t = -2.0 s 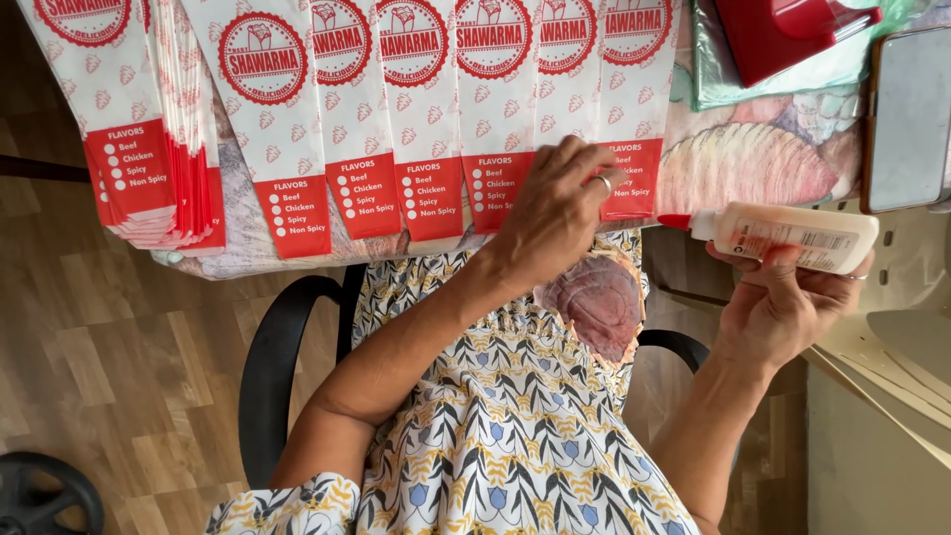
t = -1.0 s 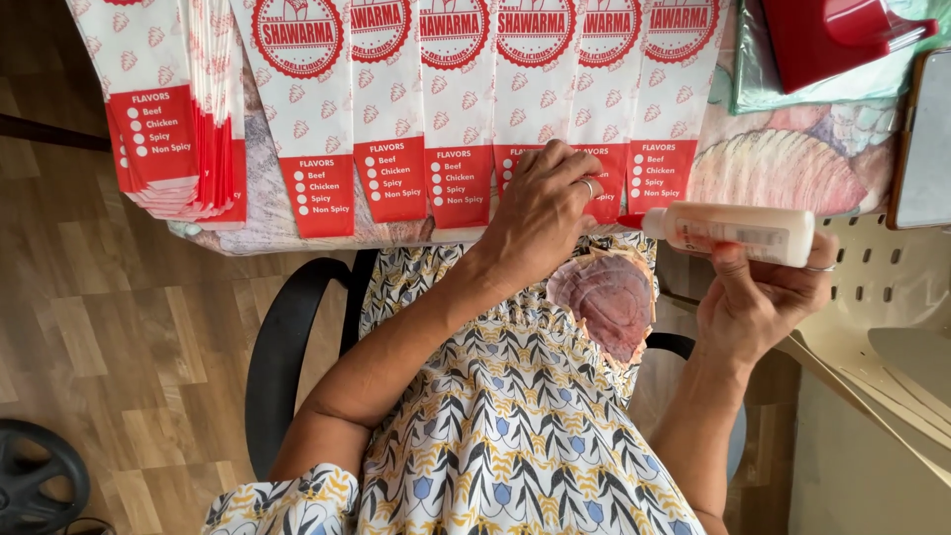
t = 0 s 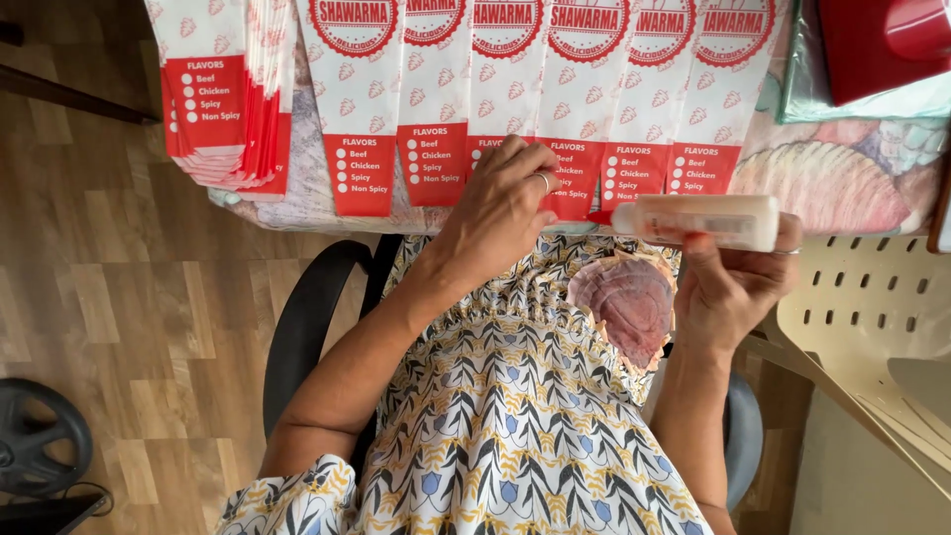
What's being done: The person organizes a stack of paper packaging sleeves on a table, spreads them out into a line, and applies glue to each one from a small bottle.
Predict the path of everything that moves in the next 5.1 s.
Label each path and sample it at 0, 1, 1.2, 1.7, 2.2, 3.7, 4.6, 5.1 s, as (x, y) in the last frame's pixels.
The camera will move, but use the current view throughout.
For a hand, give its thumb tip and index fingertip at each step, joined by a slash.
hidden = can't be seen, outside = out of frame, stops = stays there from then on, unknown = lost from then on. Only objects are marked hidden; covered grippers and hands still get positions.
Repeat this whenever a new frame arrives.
white glue bottle with red tip: (695, 221) (632, 216) (673, 224) (606, 210) (578, 206) (486, 185) (517, 189) (472, 176)
left hand: (553, 216)/(556, 185) (541, 197)/(553, 182) (534, 189)/(551, 182) (481, 209)/(483, 190) (481, 226)/(479, 196) (428, 220)/(425, 190) (407, 194)/(424, 189) (347, 202)/(335, 182)
right hand: (700, 240)/(747, 243) (629, 232)/(677, 219) (677, 242)/(729, 222) (610, 230)/(652, 208) (576, 223)/(619, 195) (489, 203)/(524, 166) (520, 207)/(556, 177) (481, 198)/(534, 180)

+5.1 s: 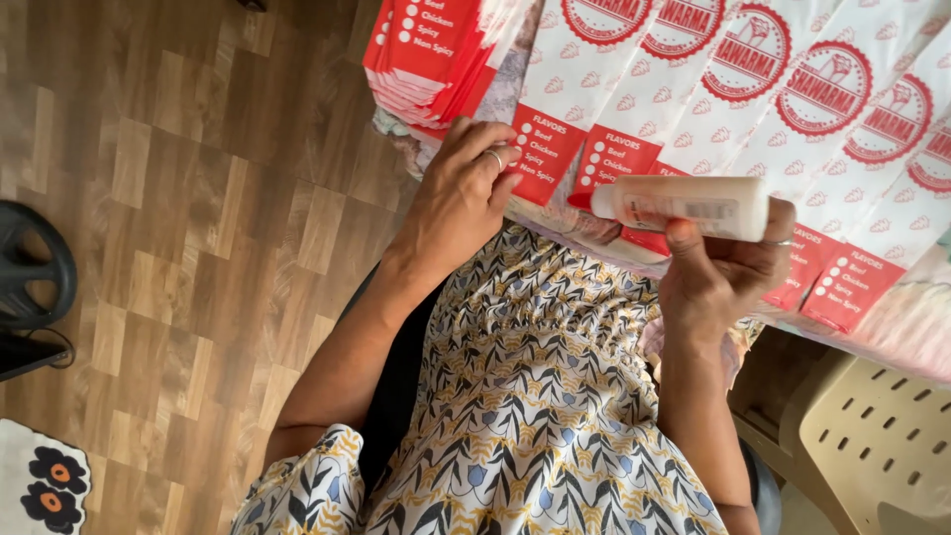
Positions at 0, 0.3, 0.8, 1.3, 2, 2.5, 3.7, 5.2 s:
white glue bottle with red tip: (679, 205) (606, 187) (645, 203) (584, 187) outside outside stops
left hand: (518, 178)/(516, 154) (499, 207)/(511, 164) (509, 192)/(512, 161) (487, 188)/(517, 160) (558, 160)/(593, 148) (834, 314)/(851, 308) (816, 304)/(832, 299) (758, 296)/(795, 268)
right hand: (683, 230)/(734, 231) (603, 206)/(639, 181) (643, 223)/(693, 201) (577, 205)/(621, 181) outside (924, 331)/(919, 328) (878, 307)/(921, 329) (805, 315)/(831, 301)

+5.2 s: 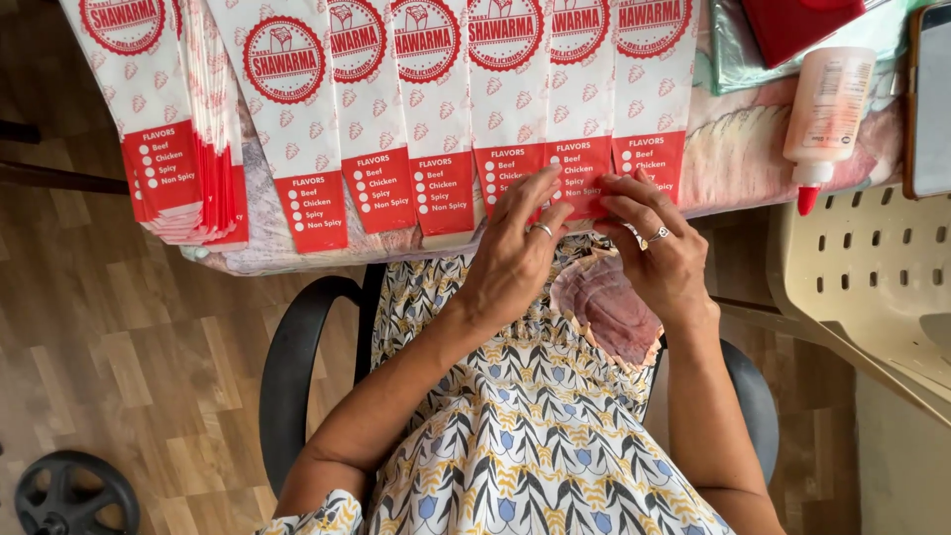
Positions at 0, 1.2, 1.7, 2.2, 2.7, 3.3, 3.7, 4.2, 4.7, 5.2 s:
left hand: (565, 222)/(566, 184) (552, 209)/(558, 196) (558, 208)/(561, 192) (519, 228)/(529, 211) (498, 232)/(502, 221) (495, 216)/(489, 208) (524, 212)/(495, 190) (467, 239)/(468, 228) (447, 239)/(447, 230) (438, 224)/(432, 229)
right hand: (591, 220)/(599, 197) (604, 184)/(612, 187) (591, 186)/(607, 181) (577, 203)/(566, 193) (524, 227)/(526, 222) (498, 204)/(526, 189) (522, 198)/(530, 193) (513, 206)/(497, 193) (454, 235)/(453, 227) (453, 214)/(466, 223)

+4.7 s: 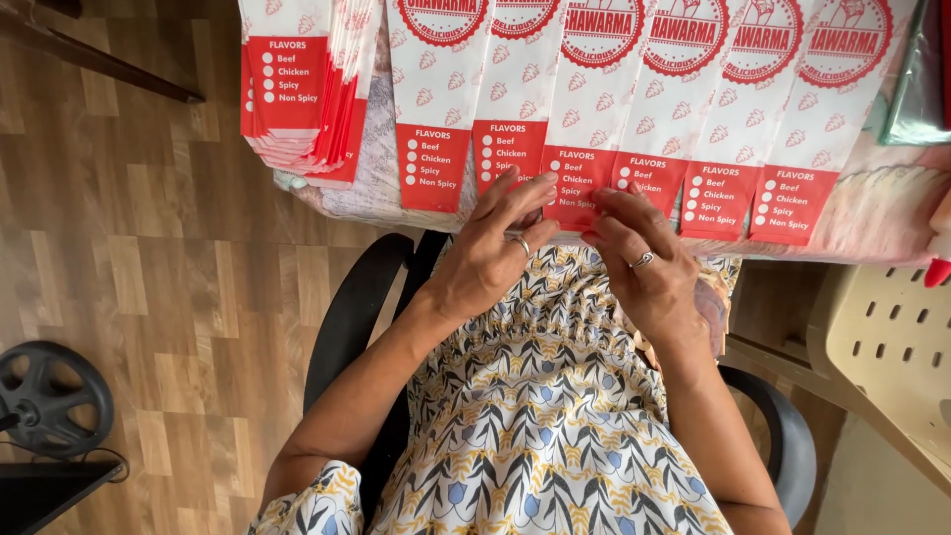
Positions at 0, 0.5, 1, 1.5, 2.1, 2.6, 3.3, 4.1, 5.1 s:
left hand: (556, 230)/(562, 222) (555, 213)/(549, 218) (541, 211)/(551, 202) (537, 226)/(551, 221) (483, 225)/(483, 210) (486, 205)/(477, 208) (497, 203)/(479, 191) (409, 213)/(406, 193) (390, 196)/(385, 193)
right hand: (583, 231)/(587, 223) (590, 209)/(601, 221) (598, 205)/(599, 205) (600, 210)/(599, 194) (512, 224)/(510, 214) (513, 208)/(523, 215) (516, 205)/(511, 189) (433, 215)/(430, 198) (438, 198)/(432, 193)

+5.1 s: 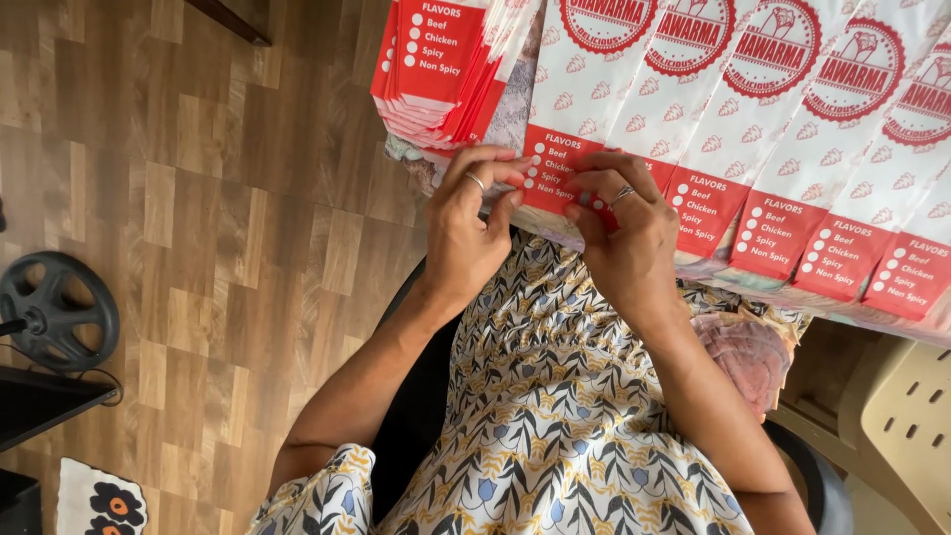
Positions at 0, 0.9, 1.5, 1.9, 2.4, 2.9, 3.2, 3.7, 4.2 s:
red and white shawarma paper sleeve: (591, 62) (594, 44) outside (590, 6) stops
pink cloth with frilled edge: (741, 360) (741, 360) (741, 360) (755, 369) (742, 372) (743, 367) (743, 359) (745, 358) (763, 369)
left hand: (518, 188)/(519, 185) (524, 182)/(555, 168) (578, 179)/(623, 175) (745, 315)/(769, 314) (716, 358)/(741, 346) (721, 356)/(734, 356) (718, 347)/(733, 345) (718, 342)/(721, 334) (689, 329)/(718, 342)
right hand: (570, 200)/(570, 194) (600, 207)/(584, 186) outside (823, 380)/(854, 365) (745, 400)/(772, 392) (743, 383)/(759, 385) (750, 379)/(755, 386) (744, 375)/(755, 380) (742, 374)/(745, 371)

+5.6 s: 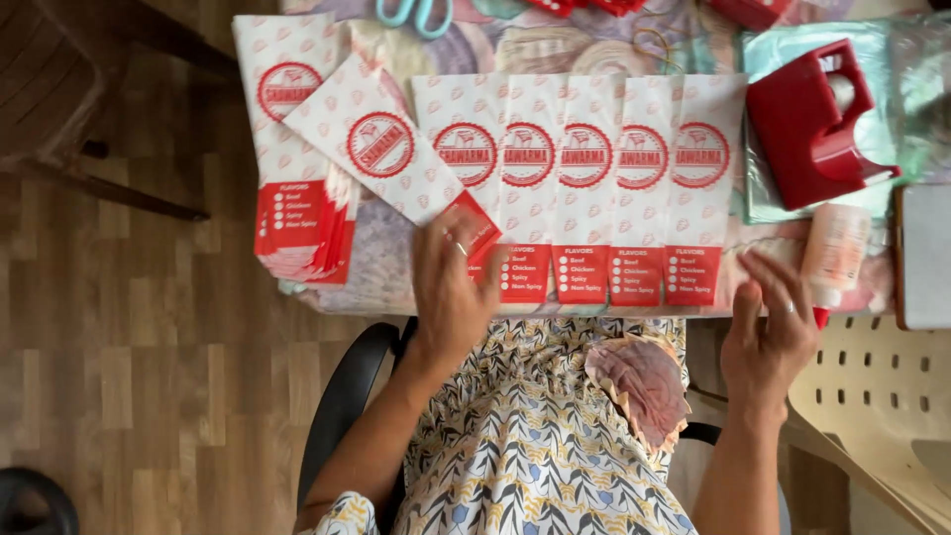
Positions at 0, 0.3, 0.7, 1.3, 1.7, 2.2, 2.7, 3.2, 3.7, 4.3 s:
red and white shawarma paper sleeve: (394, 159) (403, 160) (552, 186) (567, 196) hidden hidden hidden hidden hidden hidden
bunch of red and white shawarma paper sleeves: (584, 186) (588, 186) (569, 192) (565, 204) (520, 164) (502, 179) (567, 220) (566, 244) (575, 236) (565, 249)
left hand: (512, 239)/(481, 216) (461, 208)/(425, 158) (514, 217)/(492, 163) (568, 235)/(526, 184) (544, 196)/(533, 162) (523, 201)/(501, 159) (490, 208)/(464, 159) (514, 227)/(492, 172) (513, 226)/(495, 178) (517, 226)/(499, 179)
right hand: (748, 281)/(744, 257) (650, 210)/(701, 165) (599, 228)/(642, 186) (568, 249)/(601, 199) (579, 230)/(568, 173) (610, 241)/(615, 194) (631, 270)/(648, 259) (688, 293)/(704, 262) (716, 262)/(720, 256) (690, 291)/(699, 286)

